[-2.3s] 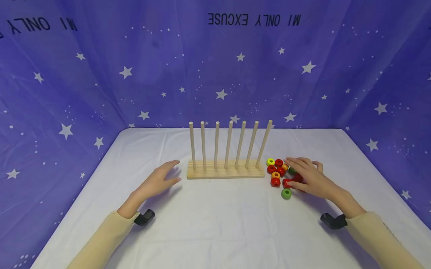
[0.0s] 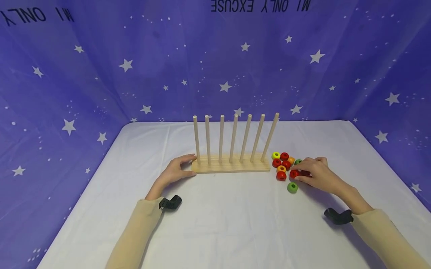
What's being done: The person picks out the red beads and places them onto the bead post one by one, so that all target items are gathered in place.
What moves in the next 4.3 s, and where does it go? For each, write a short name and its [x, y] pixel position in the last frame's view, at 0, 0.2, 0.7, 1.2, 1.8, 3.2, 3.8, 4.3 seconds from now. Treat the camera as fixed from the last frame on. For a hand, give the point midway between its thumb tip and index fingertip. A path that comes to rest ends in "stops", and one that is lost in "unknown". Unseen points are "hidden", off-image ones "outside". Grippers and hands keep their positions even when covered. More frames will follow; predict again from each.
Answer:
red bead: [294, 174] [294, 171] [295, 163] [292, 149] [288, 136] [282, 113] [277, 115] [272, 129]
right hand: [293, 176] [294, 174] [295, 166] [293, 151] [290, 137] [282, 114] [278, 115] [273, 129]

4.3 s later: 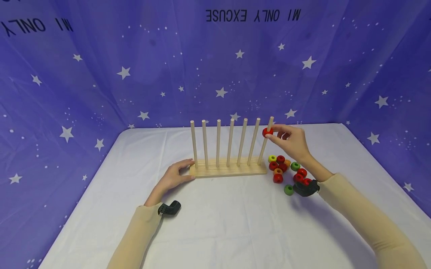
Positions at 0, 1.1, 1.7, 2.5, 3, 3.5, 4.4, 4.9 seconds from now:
red bead: [267, 132] [263, 150] [260, 159] [259, 162] stops
right hand: [268, 132] [262, 152] [260, 160] [260, 164] [268, 167] [275, 178] stops

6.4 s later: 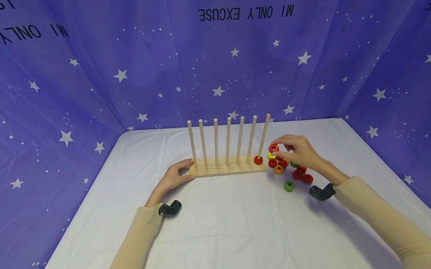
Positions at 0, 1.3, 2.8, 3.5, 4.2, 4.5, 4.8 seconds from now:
red bead: [273, 149] [273, 123] [269, 113] [267, 117] [266, 128] [264, 135] [263, 139]
right hand: [273, 151] [274, 126] [268, 115] [267, 119] [265, 129] [263, 135] [262, 139]

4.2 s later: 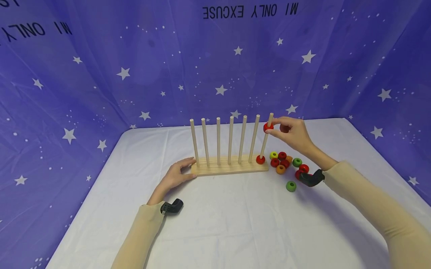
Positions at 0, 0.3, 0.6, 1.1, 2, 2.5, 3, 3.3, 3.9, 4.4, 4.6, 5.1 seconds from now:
red bead: [269, 127] [267, 134] [266, 138] [264, 142] [262, 151] [261, 154] stops
right hand: [268, 128] [266, 135] [265, 139] [263, 144] [261, 154] [260, 156] [260, 157] [263, 157] [274, 159] [273, 163] stops

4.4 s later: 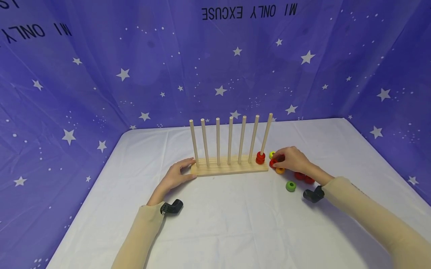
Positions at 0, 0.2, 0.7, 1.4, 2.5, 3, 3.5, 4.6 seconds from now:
red bead: [273, 163] [273, 163] [273, 163] [276, 154] [278, 137] [278, 127] [279, 117] [271, 113]
right hand: [273, 163] [272, 163] [272, 163] [276, 154] [278, 137] [279, 127] [280, 116] [270, 112]

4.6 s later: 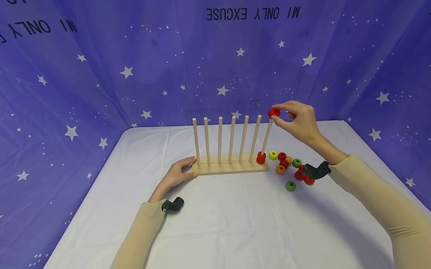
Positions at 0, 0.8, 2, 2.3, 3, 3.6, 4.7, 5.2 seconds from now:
red bead: [274, 113] [273, 118] [266, 140] [265, 145] [263, 150] stops
right hand: [273, 112] [272, 116] [264, 142] [263, 146] [262, 153] [262, 154] [283, 162] [283, 165]

